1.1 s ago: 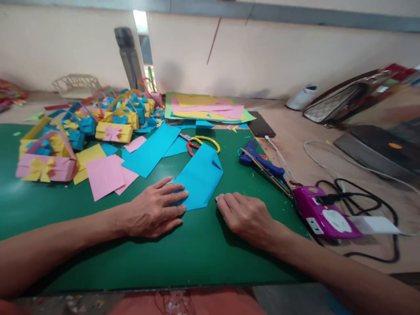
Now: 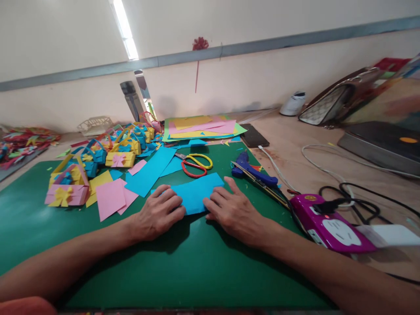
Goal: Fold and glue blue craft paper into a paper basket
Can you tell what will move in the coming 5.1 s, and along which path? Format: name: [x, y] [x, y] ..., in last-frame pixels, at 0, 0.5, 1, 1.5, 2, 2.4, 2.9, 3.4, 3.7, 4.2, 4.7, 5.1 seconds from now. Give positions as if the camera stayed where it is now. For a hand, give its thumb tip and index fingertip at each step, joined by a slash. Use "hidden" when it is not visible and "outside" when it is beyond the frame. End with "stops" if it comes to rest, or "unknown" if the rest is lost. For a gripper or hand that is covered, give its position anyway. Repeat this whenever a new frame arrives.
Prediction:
blue creased sheet of craft paper: [196, 194] [194, 194] [195, 194] [194, 193] [194, 195] [194, 196] [194, 195] [196, 195] [194, 194] [191, 202] [187, 203] [189, 206]
left hand: [181, 208]/[181, 212] [178, 208]/[179, 209] [179, 205]/[174, 206] [181, 208]/[178, 208] [178, 210]/[176, 214] [181, 212]/[177, 215] [176, 212]/[173, 214] [179, 217]/[181, 217] [186, 216]/[185, 214] [180, 189]/[190, 192] [189, 219]/[204, 210] [184, 214]/[207, 212]
right hand: [206, 211]/[210, 207] [218, 201]/[219, 206] [217, 203]/[221, 207] [216, 206]/[219, 209] [215, 208]/[217, 212] [215, 212]/[219, 213] [226, 203]/[225, 209] [217, 207]/[215, 210] [217, 208]/[216, 210] [213, 214]/[214, 218] [204, 212]/[204, 217] [208, 205]/[209, 217]

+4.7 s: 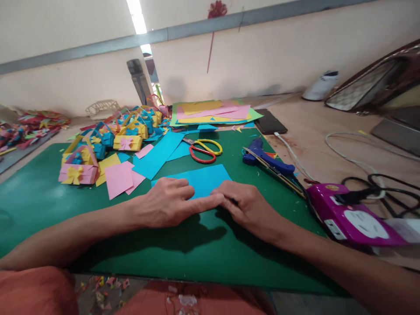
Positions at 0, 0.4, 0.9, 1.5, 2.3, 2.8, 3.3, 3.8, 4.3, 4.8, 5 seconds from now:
blue creased sheet of craft paper: [195, 187] [197, 191] [198, 191] [196, 194] [195, 199] [196, 199] [203, 173] [206, 202] [209, 224] [208, 236] [210, 233]
left hand: [198, 202]/[213, 194] [193, 197]/[217, 197] [197, 207]/[218, 209] [180, 161]/[185, 156] [186, 175]/[190, 177] [190, 180]/[195, 173] [187, 175]/[183, 180] [199, 233]/[194, 230] [201, 263]/[197, 257] [195, 313]/[195, 299] [195, 314]/[193, 305]
right hand: [213, 196]/[213, 202] [218, 189]/[218, 201] [215, 201]/[223, 212] [251, 159]/[251, 162] [206, 219]/[217, 224] [206, 218]/[216, 223] [208, 222]/[208, 212] [211, 312]/[205, 287] [213, 207]/[208, 197] [210, 207]/[207, 198] [209, 206]/[207, 197]

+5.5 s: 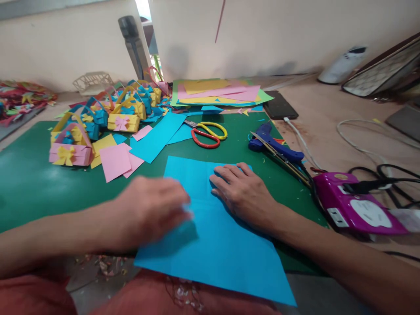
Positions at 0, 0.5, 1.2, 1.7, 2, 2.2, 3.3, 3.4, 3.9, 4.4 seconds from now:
blue creased sheet of craft paper: [212, 226] [217, 212] [214, 215] [218, 218] [221, 219] [221, 218] [223, 216] [223, 216] [222, 213] [221, 210]
left hand: [188, 206]/[181, 208] [181, 175]/[177, 168] [178, 163]/[180, 169] [178, 185]/[184, 185] [179, 192]/[189, 185] [182, 191]/[192, 182] [181, 186]/[195, 184] [180, 186]/[194, 185] [179, 181]/[188, 186] [186, 169]/[199, 171]
right hand: [213, 187]/[213, 181] [219, 178]/[222, 174] [197, 202]/[193, 190] [198, 202]/[193, 188] [198, 203]/[195, 190] [199, 203]/[198, 194] [207, 191]/[210, 201] [207, 192]/[210, 201] [207, 189]/[206, 193] [215, 185]/[204, 187]

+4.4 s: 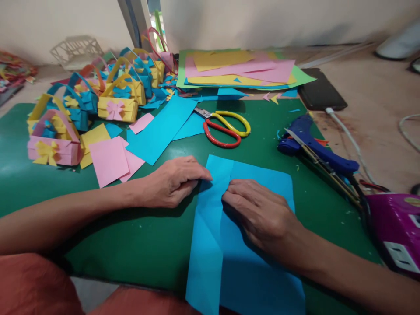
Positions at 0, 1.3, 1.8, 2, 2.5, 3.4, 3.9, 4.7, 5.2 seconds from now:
blue creased sheet of craft paper: [243, 238] [247, 246] [247, 242] [246, 240] [245, 232] [250, 233] [253, 233] [259, 230] [257, 220]
left hand: [198, 179]/[214, 182] [193, 183]/[212, 177] [200, 178]/[188, 183] [197, 178]/[184, 182] [205, 174]/[199, 180] [205, 178]/[202, 182] [205, 181]/[204, 185] [213, 183]/[208, 184] [209, 175]/[208, 178]
right hand: [235, 203]/[221, 203] [210, 181]/[219, 184] [215, 179]/[217, 180] [220, 176]/[220, 179] [226, 173]/[220, 177] [227, 175]/[231, 183] [233, 184]/[241, 185] [224, 184]/[235, 191] [222, 186]/[230, 188]

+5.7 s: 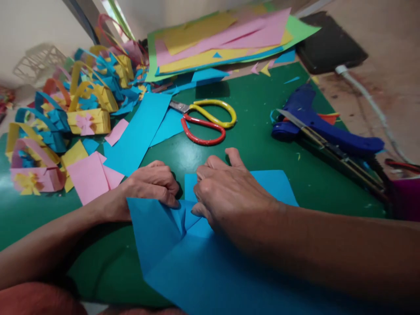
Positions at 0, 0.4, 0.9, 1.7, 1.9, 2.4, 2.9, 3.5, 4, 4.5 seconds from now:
blue creased sheet of craft paper: [236, 254] [222, 292] [224, 288] [222, 279] [220, 283] [218, 286] [226, 282] [227, 280] [224, 281] [237, 294]
left hand: [174, 207]/[176, 212] [164, 237]/[167, 245] [168, 229]/[174, 231] [175, 222]/[171, 216] [176, 217]/[168, 211] [176, 215]/[166, 210] [176, 225]/[163, 214] [175, 225]/[165, 214] [176, 221]/[172, 210] [174, 220]/[182, 202]
right hand: [201, 202]/[208, 211] [195, 222]/[197, 232] [196, 217]/[197, 227] [189, 220]/[187, 231] [187, 222]/[188, 228] [182, 222]/[186, 222] [201, 216]/[205, 200] [199, 214]/[202, 214] [203, 242]/[202, 234] [198, 245]/[200, 235]

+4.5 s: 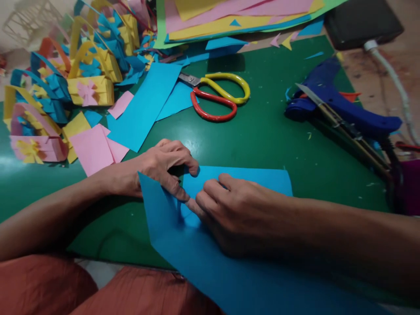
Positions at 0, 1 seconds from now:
blue creased sheet of craft paper: [240, 255] [231, 250]
left hand: [181, 193]/[189, 177] [176, 198]/[187, 192]
right hand: [204, 215]/[205, 207] [202, 221]/[203, 216]

